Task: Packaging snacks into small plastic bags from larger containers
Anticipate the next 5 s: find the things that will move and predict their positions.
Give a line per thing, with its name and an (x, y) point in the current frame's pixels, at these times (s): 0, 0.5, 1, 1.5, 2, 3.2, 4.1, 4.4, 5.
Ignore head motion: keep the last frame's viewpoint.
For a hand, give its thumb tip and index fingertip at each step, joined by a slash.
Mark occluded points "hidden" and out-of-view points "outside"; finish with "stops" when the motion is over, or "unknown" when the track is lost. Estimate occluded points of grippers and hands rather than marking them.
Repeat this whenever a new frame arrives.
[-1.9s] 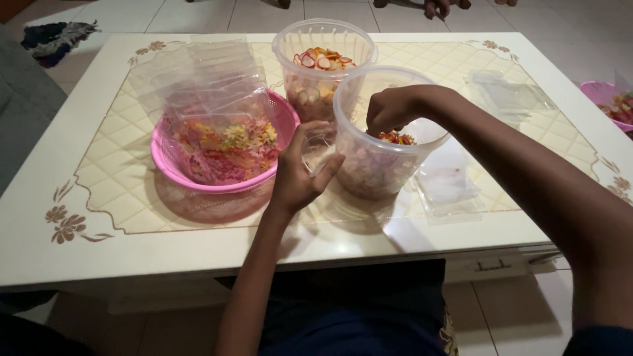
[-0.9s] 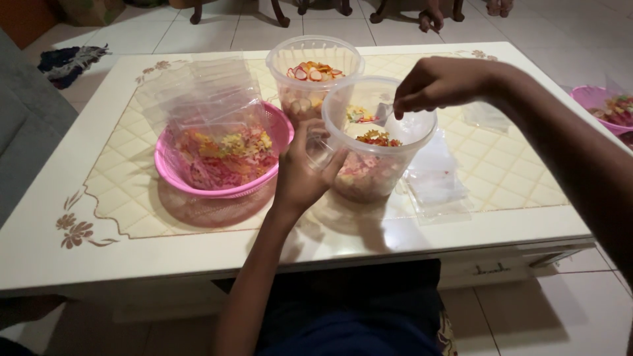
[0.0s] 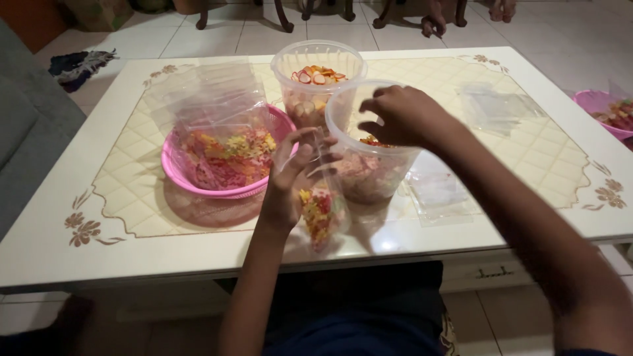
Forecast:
small clear zip bag of colorful snacks: (318, 198) (316, 203) (317, 183) (326, 184) (321, 184) (319, 200) (320, 209) (318, 209) (325, 200)
left hand: (305, 145)/(312, 130) (272, 141)/(311, 128) (316, 200)/(317, 191) (328, 215)/(326, 219) (321, 217)/(318, 225) (324, 208)/(325, 208) (330, 215)/(326, 216) (331, 212)/(327, 218) (330, 213)/(332, 207)
right hand: (366, 128)/(364, 116) (326, 249)/(328, 234) (311, 229)/(318, 232) (320, 222)/(322, 221) (331, 219)/(330, 233) (306, 225)/(328, 233) (312, 236)/(323, 232) (315, 239)/(322, 230) (316, 244)/(321, 219)

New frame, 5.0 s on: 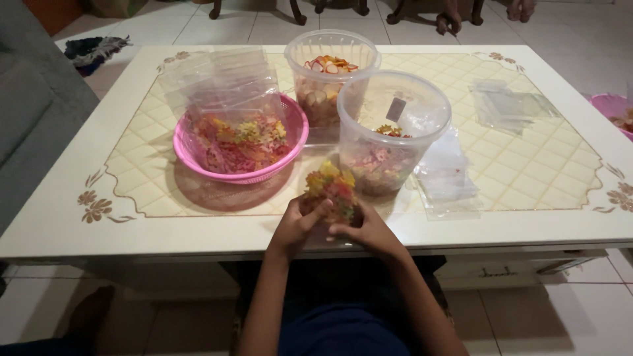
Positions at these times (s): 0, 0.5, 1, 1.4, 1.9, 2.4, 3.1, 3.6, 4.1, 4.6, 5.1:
small clear zip bag of colorful snacks: (331, 188) (346, 176) (334, 172) (344, 179) (334, 191) (326, 193) (329, 194) (334, 202) (337, 189) (332, 190) (328, 192)
left hand: (336, 200)/(339, 195) (347, 211)/(341, 198) (325, 206)/(327, 197) (347, 221)/(341, 193) (345, 210)/(342, 211) (337, 199)/(333, 210) (339, 205)/(338, 207) (341, 206)/(338, 215) (337, 201)/(334, 207) (340, 202)/(336, 196) (335, 194)/(333, 188)
right hand: (321, 230)/(327, 207) (341, 219)/(340, 208) (335, 206)/(338, 198) (345, 198)/(349, 196) (326, 215)/(343, 217) (323, 219)/(329, 221) (327, 223)/(326, 214) (328, 228)/(335, 224) (333, 222)/(337, 198) (326, 222)/(332, 211) (323, 221)/(330, 217)

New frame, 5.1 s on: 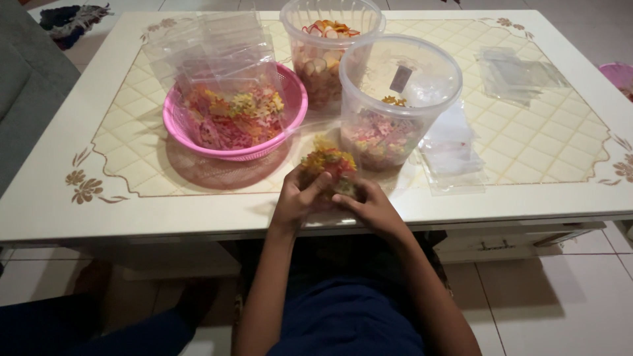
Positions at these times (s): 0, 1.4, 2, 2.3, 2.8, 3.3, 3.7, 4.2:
small clear zip bag of colorful snacks: (328, 168) (340, 185) (345, 188) (346, 192) (343, 189) (301, 120) (267, 67) (268, 73)
left hand: (336, 170)/(333, 164) (347, 189)/(339, 163) (340, 147)/(336, 149) (361, 153)/(354, 147) (344, 138)/(349, 150) (289, 72)/(283, 67) (262, 96)/(248, 69) (257, 102)/(251, 71)
right hand: (324, 198)/(330, 194) (370, 140)/(366, 143) (363, 149)/(360, 149) (363, 149)/(361, 149) (353, 144)/(352, 143) (305, 130)/(314, 120) (266, 69)/(277, 65) (257, 78)/(273, 81)

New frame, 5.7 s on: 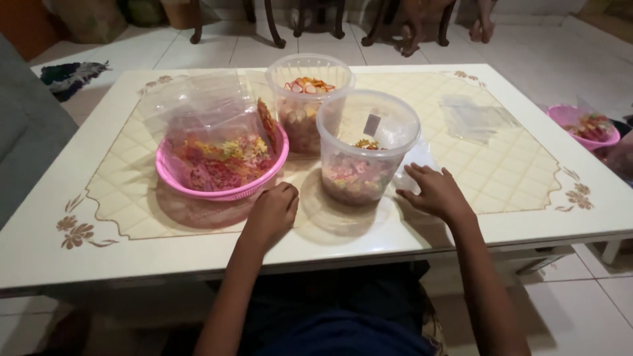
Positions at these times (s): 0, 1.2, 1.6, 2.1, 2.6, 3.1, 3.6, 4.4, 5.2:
small clear zip bag: (420, 173) (341, 225) (330, 222) (308, 204) (311, 198) (322, 208) (319, 226) (318, 236) (322, 218)
left hand: (299, 197)/(298, 198) (314, 219)/(322, 214) (294, 206)/(292, 204) (316, 219)/(314, 219) (319, 215)/(315, 217) (316, 224)/(312, 227) (315, 224)/(302, 211) (286, 203)/(282, 209) (284, 199)/(284, 199)
right hand: (401, 191)/(405, 167) (378, 204)/(366, 194) (361, 210)/(368, 199) (309, 221)/(316, 203) (327, 209)/(327, 205) (333, 211)/(341, 208) (329, 208)/(329, 208) (343, 226)/(359, 183) (353, 218)/(345, 215)

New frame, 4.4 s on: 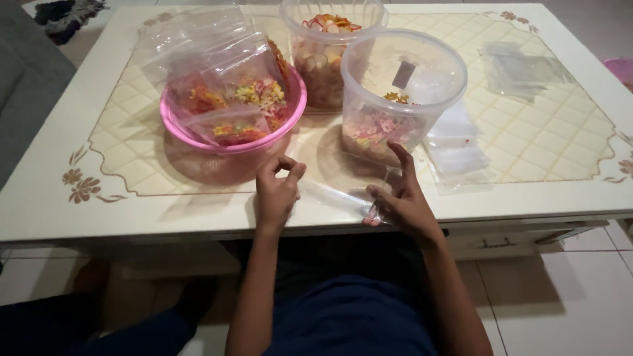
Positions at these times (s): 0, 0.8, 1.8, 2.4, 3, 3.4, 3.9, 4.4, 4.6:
small clear zip bag: (336, 200) (342, 180) (347, 175) (329, 155) (338, 175) (321, 162) (318, 159) stops
left hand: (302, 162)/(297, 169) (300, 157)/(299, 157) (353, 161)/(354, 147) (346, 166)/(345, 159) (337, 177)/(352, 157) (323, 163)/(339, 145) (326, 158)/(335, 144) (318, 160)/(331, 145) (318, 152)/(332, 133)
right hand: (365, 190)/(386, 143) (376, 182)/(368, 178) (369, 167)/(357, 162) (376, 180)/(364, 153) (403, 113)/(401, 113) (401, 110)/(395, 117) (404, 101)/(402, 105) (402, 104)/(397, 115) (408, 94)/(399, 102)

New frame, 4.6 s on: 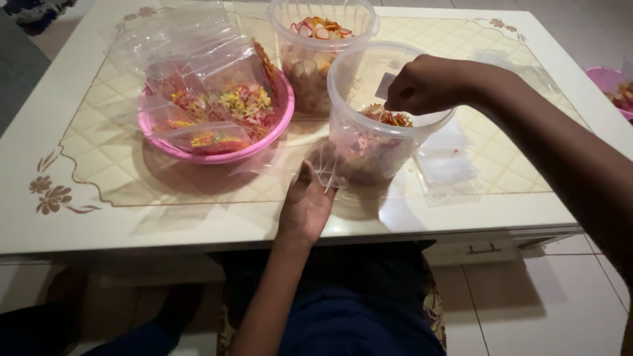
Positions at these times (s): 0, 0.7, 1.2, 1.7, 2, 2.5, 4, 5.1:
small clear zip bag: (302, 170) (291, 166) (293, 170) (289, 162) (286, 150) (284, 145) (277, 151) (279, 153)
small spoon: (376, 112) hidden hidden (372, 112) (374, 106) (386, 94) hidden hidden
left hand: (307, 165)/(321, 144) (309, 164)/(314, 149) (310, 164)/(313, 149) (302, 153)/(306, 134) (296, 136)/(309, 120) (294, 137)/(304, 112) (293, 140)/(300, 120) (295, 138)/(300, 119)
right hand: (401, 106)/(391, 114) (362, 121)/(359, 113) (373, 125)/(373, 125) (383, 110)/(395, 112) (388, 102)/(400, 110) (402, 82)/(419, 100) (392, 110)/(399, 106) (372, 119)/(380, 123)

